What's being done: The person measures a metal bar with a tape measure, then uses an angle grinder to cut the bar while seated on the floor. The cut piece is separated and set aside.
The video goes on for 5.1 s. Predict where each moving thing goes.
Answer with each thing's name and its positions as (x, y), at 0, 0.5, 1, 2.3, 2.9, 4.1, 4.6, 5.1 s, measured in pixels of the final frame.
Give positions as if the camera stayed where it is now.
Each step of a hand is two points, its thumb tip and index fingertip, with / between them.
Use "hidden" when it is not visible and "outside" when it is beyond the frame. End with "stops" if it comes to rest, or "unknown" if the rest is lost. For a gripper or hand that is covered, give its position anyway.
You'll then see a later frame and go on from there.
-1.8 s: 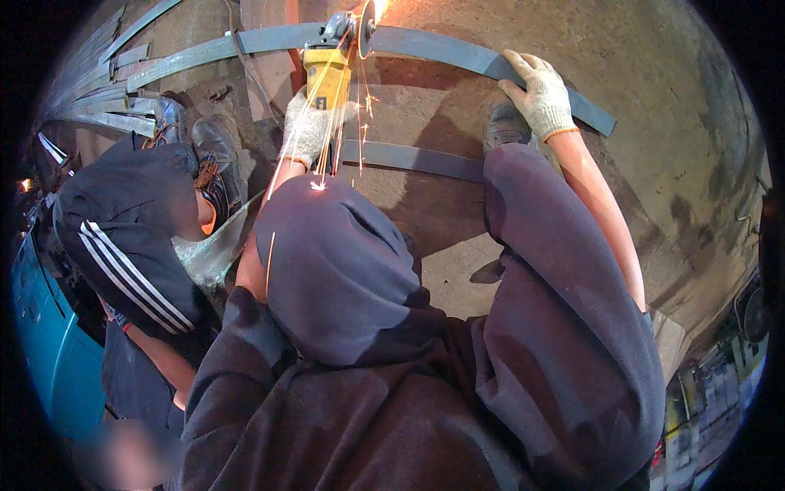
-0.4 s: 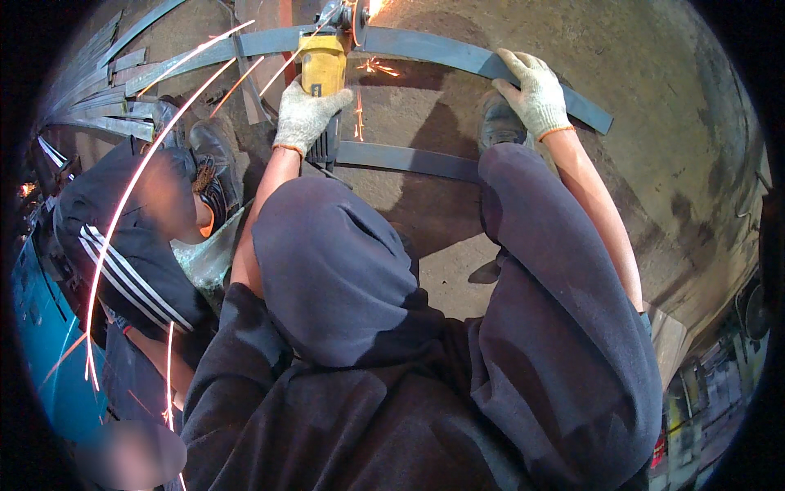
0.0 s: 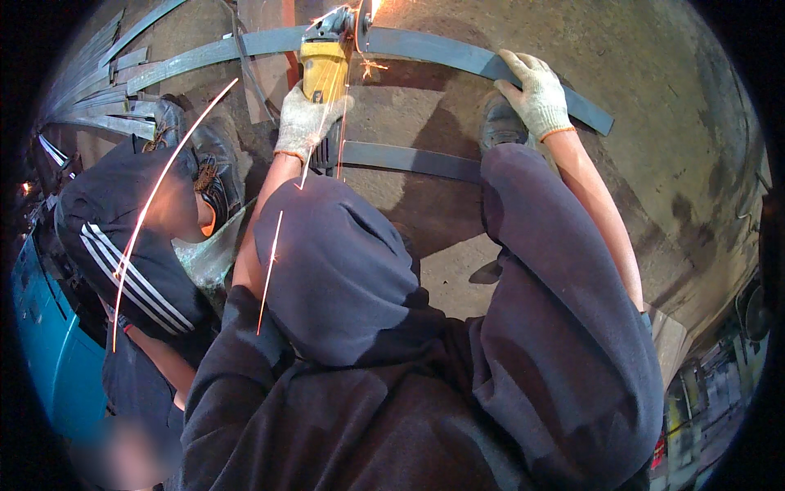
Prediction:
yellow angle grinder: (325, 75) (320, 97) (321, 92) (322, 80) (320, 78) (326, 71) stops
left hand: (352, 99)/(333, 87) (347, 120)/(327, 106) (344, 118)/(328, 103) (350, 103)/(328, 90) (351, 102)/(331, 88) (352, 94)/(332, 81) stops

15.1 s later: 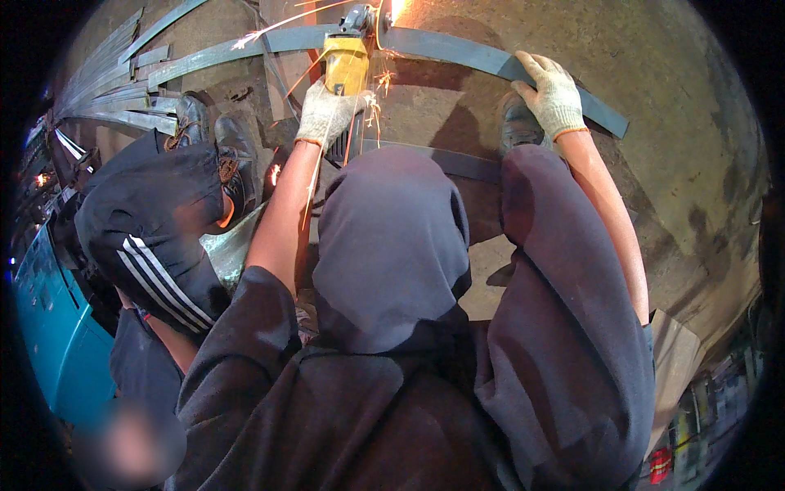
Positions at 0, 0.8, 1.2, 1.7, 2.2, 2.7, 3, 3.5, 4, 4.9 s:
yellow angle grinder: (346, 70) (346, 68) (345, 79) (342, 87) (343, 80) (343, 87) (342, 87) (342, 87) (343, 93) (343, 85)
left hand: (370, 94)/(354, 83) (372, 90)/(355, 80) (370, 104)/(351, 92) (369, 112)/(352, 96) (371, 106)/(351, 93) (369, 111)/(351, 97) (367, 112)/(348, 97) (367, 111)/(350, 98) (369, 117)/(351, 104) (371, 113)/(350, 98)

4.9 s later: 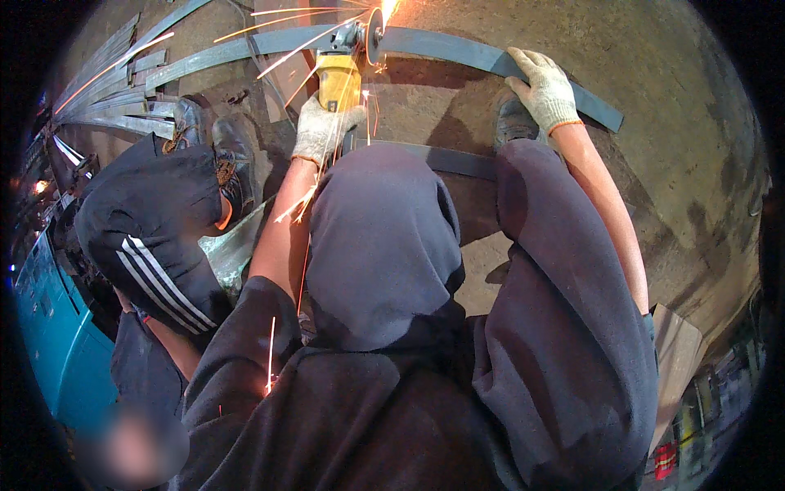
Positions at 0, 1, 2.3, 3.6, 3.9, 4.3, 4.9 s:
yellow angle grinder: (339, 86) (340, 77) (341, 70) (340, 70) (337, 79) (341, 67) (339, 73)
left hand: (367, 113)/(346, 98) (365, 102)/(350, 86) (365, 94)/(351, 81) (365, 95)/(349, 82) (363, 102)/(345, 88) (367, 92)/(348, 80) (362, 98)/(344, 86)

